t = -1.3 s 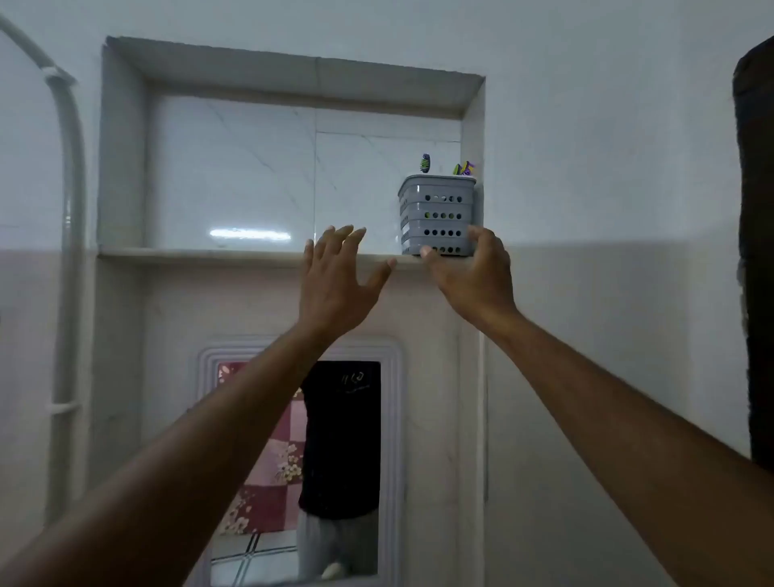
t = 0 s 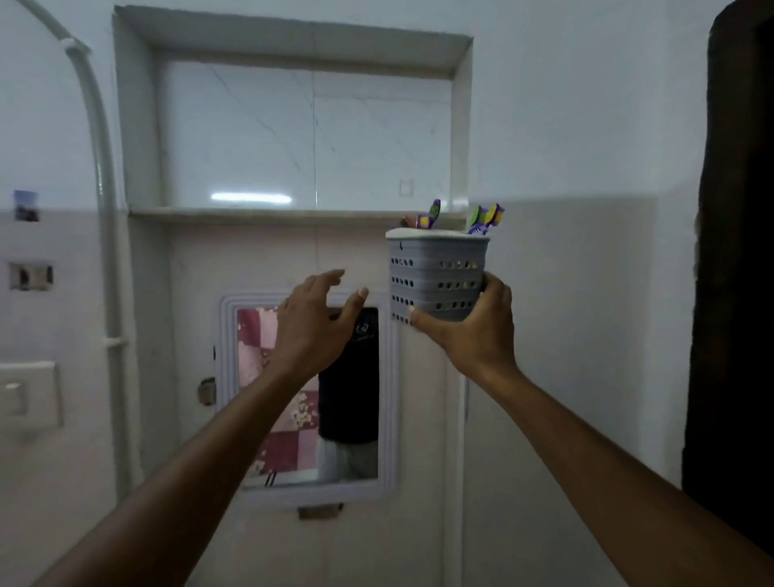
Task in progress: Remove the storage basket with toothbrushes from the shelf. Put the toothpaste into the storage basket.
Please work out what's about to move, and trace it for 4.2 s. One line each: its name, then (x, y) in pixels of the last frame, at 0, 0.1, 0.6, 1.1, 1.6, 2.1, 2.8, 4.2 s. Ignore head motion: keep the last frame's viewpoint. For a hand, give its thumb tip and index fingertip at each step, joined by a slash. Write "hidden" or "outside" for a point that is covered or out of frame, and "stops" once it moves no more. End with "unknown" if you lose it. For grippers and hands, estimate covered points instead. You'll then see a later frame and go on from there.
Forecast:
gray perforated toothbrush basket: (437, 276) (442, 323) (419, 519) outside outside outside outside hidden
left hand: (362, 291)/(342, 272) (360, 334)/(344, 314) (331, 537)/(321, 515) outside outside outside outside/(383, 575) outside
right hand: (408, 315)/(467, 277) (413, 366)/(471, 322) (389, 580)/(454, 528) outside outside outside outside unknown

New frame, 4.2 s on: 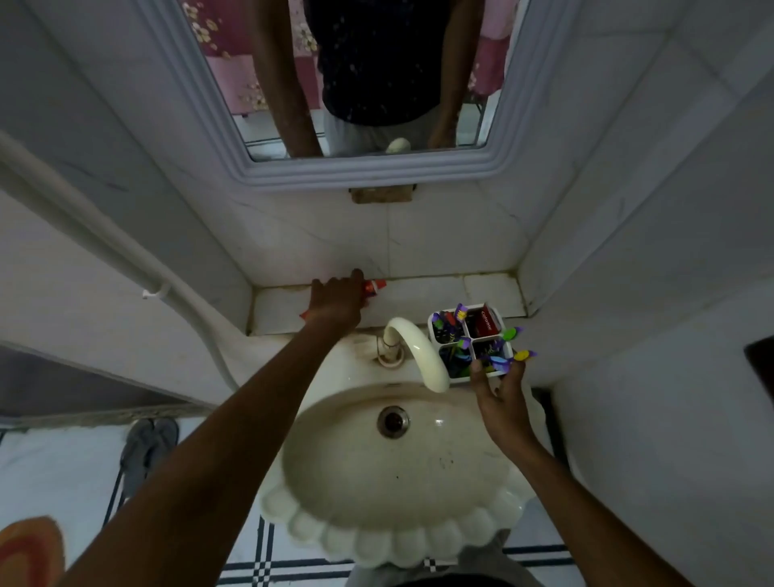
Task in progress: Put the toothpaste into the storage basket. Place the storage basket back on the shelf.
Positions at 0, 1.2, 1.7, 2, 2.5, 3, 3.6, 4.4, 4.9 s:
gray perforated toothbrush basket: hidden (474, 356) (476, 358) (473, 357) (478, 353) (556, 340) hidden hidden hidden
red toothpaste tube with white cap: hidden (491, 323) (492, 326) (489, 324) (492, 326) (632, 295) hidden hidden hidden
orange-red toothpaste tube with printed faces: (348, 298) (479, 366) (471, 361) (458, 355) (465, 359) (560, 288) hidden hidden hidden
left hand: (363, 300)/(356, 279) (470, 340)/(462, 330) (463, 341)/(458, 312) (449, 330)/(430, 303) (418, 327)/(408, 309) (461, 302)/(437, 263) unknown

